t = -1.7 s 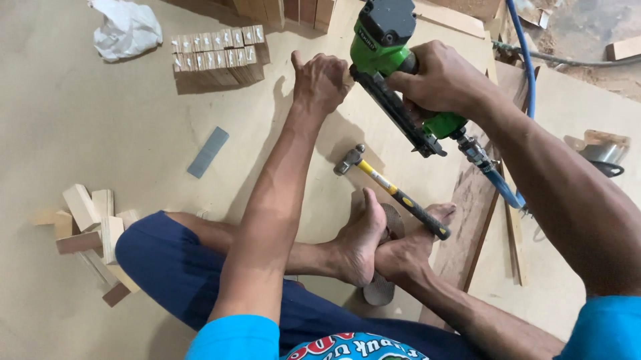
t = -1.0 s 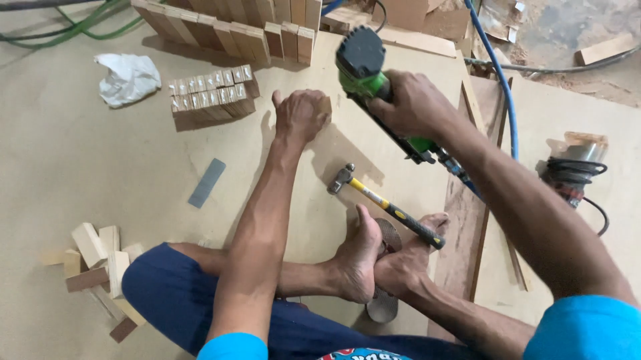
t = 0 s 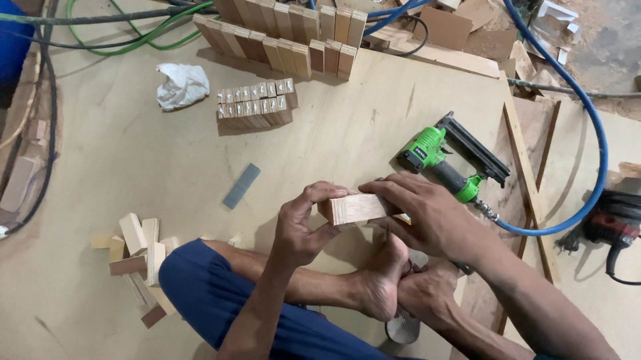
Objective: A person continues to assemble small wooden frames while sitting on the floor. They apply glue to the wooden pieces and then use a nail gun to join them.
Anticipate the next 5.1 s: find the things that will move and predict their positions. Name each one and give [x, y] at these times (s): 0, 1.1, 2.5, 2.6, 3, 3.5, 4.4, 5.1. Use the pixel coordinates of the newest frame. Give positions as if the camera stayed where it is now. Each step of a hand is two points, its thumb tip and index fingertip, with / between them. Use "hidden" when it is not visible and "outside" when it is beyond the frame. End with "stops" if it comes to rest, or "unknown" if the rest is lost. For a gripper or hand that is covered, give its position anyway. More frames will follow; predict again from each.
small wooden frame: [356, 209] [336, 222] [363, 115] stops
glue-tipped wooden block: [290, 92] [290, 92] [373, 127] [374, 130] [374, 132] [381, 127] [376, 133] [376, 132]
left hand: [351, 225]/[345, 194] [323, 242]/[336, 225] [368, 127]/[371, 110] [371, 129]/[373, 112] [374, 131]/[373, 114] [373, 129]/[372, 115] [374, 131]/[371, 113] [370, 128]/[372, 110]
right hand: [371, 224]/[358, 187] [347, 202]/[357, 235] [373, 138]/[371, 118] [376, 137]/[371, 120] [379, 137]/[372, 121] [378, 136]/[371, 120] [386, 142]/[396, 109] [458, 174]/[462, 145]

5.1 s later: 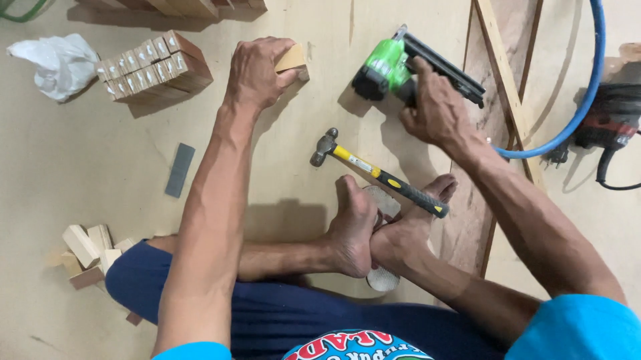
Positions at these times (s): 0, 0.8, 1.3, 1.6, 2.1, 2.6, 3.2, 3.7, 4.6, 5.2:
green pneumatic nail gun: [411, 78] [359, 59] [359, 60] [345, 55] [341, 40] [405, 82] [389, 86] stops
small wooden frame: [290, 59] [296, 60] [295, 58] [299, 56] [289, 68] [242, 191] [229, 221] [233, 232] [246, 198] [235, 198]
glue-tipped wooden block: [302, 75] hidden hidden hidden hidden [141, 254] [5, 310] [43, 296] [107, 210] [84, 189]
left hand: [298, 70]/[294, 44] [306, 67]/[290, 66] [298, 60]/[294, 58] [301, 60]/[298, 44] [311, 74]/[294, 65] [252, 213]/[210, 159] [238, 237]/[237, 196] [243, 248]/[243, 210] [243, 201]/[239, 163] [215, 195]/[229, 169]
right hand: [414, 105]/[414, 67] [339, 65]/[360, 68] [333, 54]/[356, 72] [325, 57]/[337, 59] [355, 77]/[344, 21] [375, 109]/[407, 61] [259, 241]/[239, 193] [265, 249]/[239, 206] [275, 192]/[257, 179] [275, 189]/[240, 166]

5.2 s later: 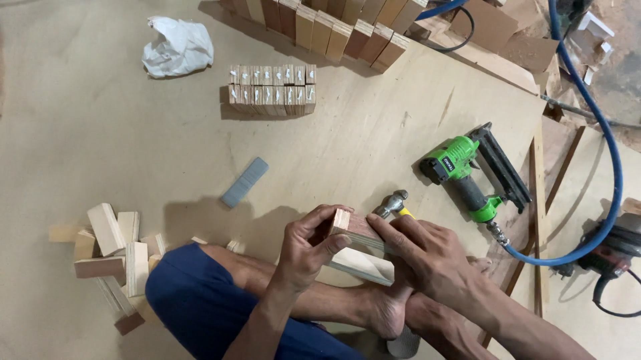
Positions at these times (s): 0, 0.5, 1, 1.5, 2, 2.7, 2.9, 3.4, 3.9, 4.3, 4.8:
small wooden frame: [356, 243] [377, 196] [423, 43] [420, 37] [422, 39] [417, 40] [416, 43] [419, 41] [415, 43] [417, 37] [410, 43]
glue-tipped wooden block: [367, 232] [394, 173] hidden hidden hidden hidden hidden hidden hidden hidden hidden
left hand: [350, 237]/[354, 212] [329, 198]/[325, 162] [301, 186]/[301, 174] [313, 191]/[307, 178] [360, 150]/[355, 120] [351, 52]/[357, 40] [354, 49]/[360, 38] [352, 54]/[358, 42] [356, 56]/[363, 43] [360, 56]/[367, 28] [226, 189]/[215, 177]
right hand: [388, 244]/[374, 215] [414, 187]/[414, 178] [430, 29]/[439, 18] [405, 32]/[416, 6] [401, 26]/[403, 15] [392, 27]/[398, 20] [393, 27]/[397, 17] [382, 32]/[391, 17] [386, 23]/[394, 20] [376, 22]/[388, 14] [414, 95]/[420, 91]

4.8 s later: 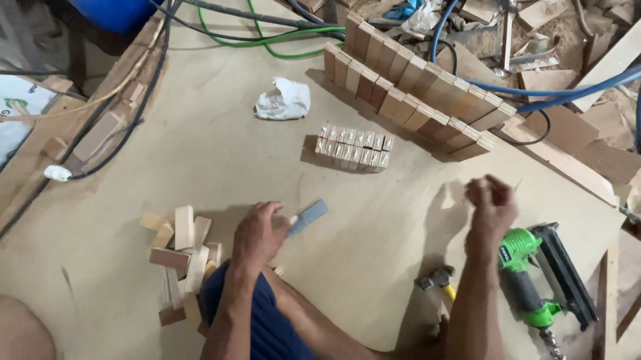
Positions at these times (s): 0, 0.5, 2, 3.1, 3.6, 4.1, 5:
flat wooden slat: hidden hidden [400, 292] [457, 213] [459, 210] stops
glue-tipped wooden block: [384, 160] [384, 160] [466, 219] [462, 224] [464, 222] [464, 222] hidden
left hand: [289, 221]/[282, 208] [250, 224]/[241, 215] [395, 262]/[429, 267] [460, 227]/[473, 208] [461, 220]/[471, 206] [464, 222]/[472, 208] [461, 218]/[461, 209]
right hand: [481, 180]/[488, 177] [376, 174]/[396, 151] [461, 228]/[479, 213] [462, 227]/[473, 214] [464, 229]/[474, 215] [465, 229]/[473, 214] [514, 287]/[561, 254]

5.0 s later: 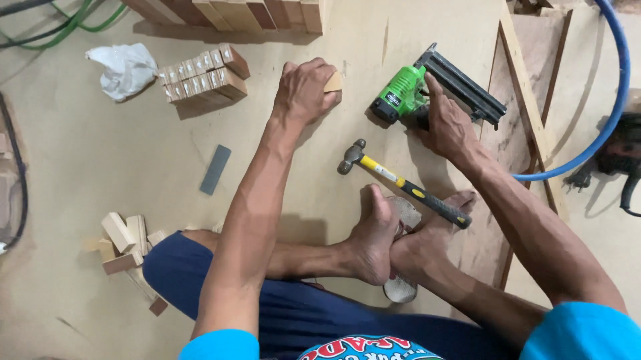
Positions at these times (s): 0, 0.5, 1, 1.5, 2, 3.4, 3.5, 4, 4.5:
green pneumatic nail gun: [431, 98] [397, 81] [378, 82] [377, 82] [377, 74] [439, 113] stops
flat wooden slat: [333, 83] [338, 82] hidden hidden hidden [247, 190] [236, 201] [207, 189] [228, 162]
glue-tipped wooden block: hidden hidden hidden hidden hidden [270, 163] [250, 171] [242, 192] [257, 188]
glue-tipped wooden block: [234, 60] [234, 60] [234, 60] [234, 60] [234, 60] [234, 60] [234, 60] [234, 60] [303, 87]
left hand: [335, 92]/[329, 84] [335, 90]/[337, 76] [336, 86]/[332, 86] [335, 81]/[335, 87] [335, 76]/[335, 82] [197, 195]/[203, 171] [229, 215]/[207, 178] [211, 186]/[210, 168] [229, 158]/[236, 141]
right hand: [414, 129]/[430, 74] [386, 89]/[394, 94] [361, 99]/[374, 104] [360, 103]/[370, 106] [353, 93]/[371, 104] [280, 173]/[278, 166] [269, 177]/[268, 173] [247, 77]/[229, 45] [312, 97]/[308, 76]

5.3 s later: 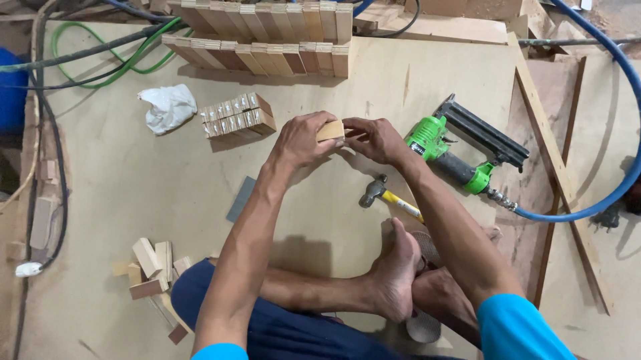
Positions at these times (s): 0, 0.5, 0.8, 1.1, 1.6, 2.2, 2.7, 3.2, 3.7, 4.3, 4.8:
green pneumatic nail gun: [463, 150] [463, 150] [463, 150] [463, 150] [463, 150] [453, 138] [391, 124] [385, 125] [384, 119] [386, 113] [460, 128]
flat wooden slat: [330, 131] [331, 131] [332, 133] [330, 133] [330, 133] [331, 130] [336, 130] [336, 130] [336, 129] [337, 129] [299, 202]
glue-tipped wooden block: [344, 140] [345, 139] [346, 139] [343, 140] [343, 138] hidden hidden hidden hidden hidden [337, 189]
left hand: [338, 140]/[338, 125] [341, 138]/[339, 125] [343, 140]/[340, 126] [340, 139]/[337, 126] [341, 141]/[337, 125] [342, 139]/[334, 123] [337, 132]/[327, 134] [341, 130]/[330, 129] [344, 133]/[337, 121] [337, 130]/[335, 123] [319, 216]/[292, 176]
right hand: [348, 144]/[336, 125] [351, 142]/[336, 122] [350, 142]/[336, 120] [348, 142]/[336, 124] [349, 141]/[338, 122] [445, 168]/[452, 124] [373, 146]/[385, 142] [364, 145]/[374, 136] [363, 137]/[374, 131] [367, 130]/[378, 127] [449, 141]/[463, 106]

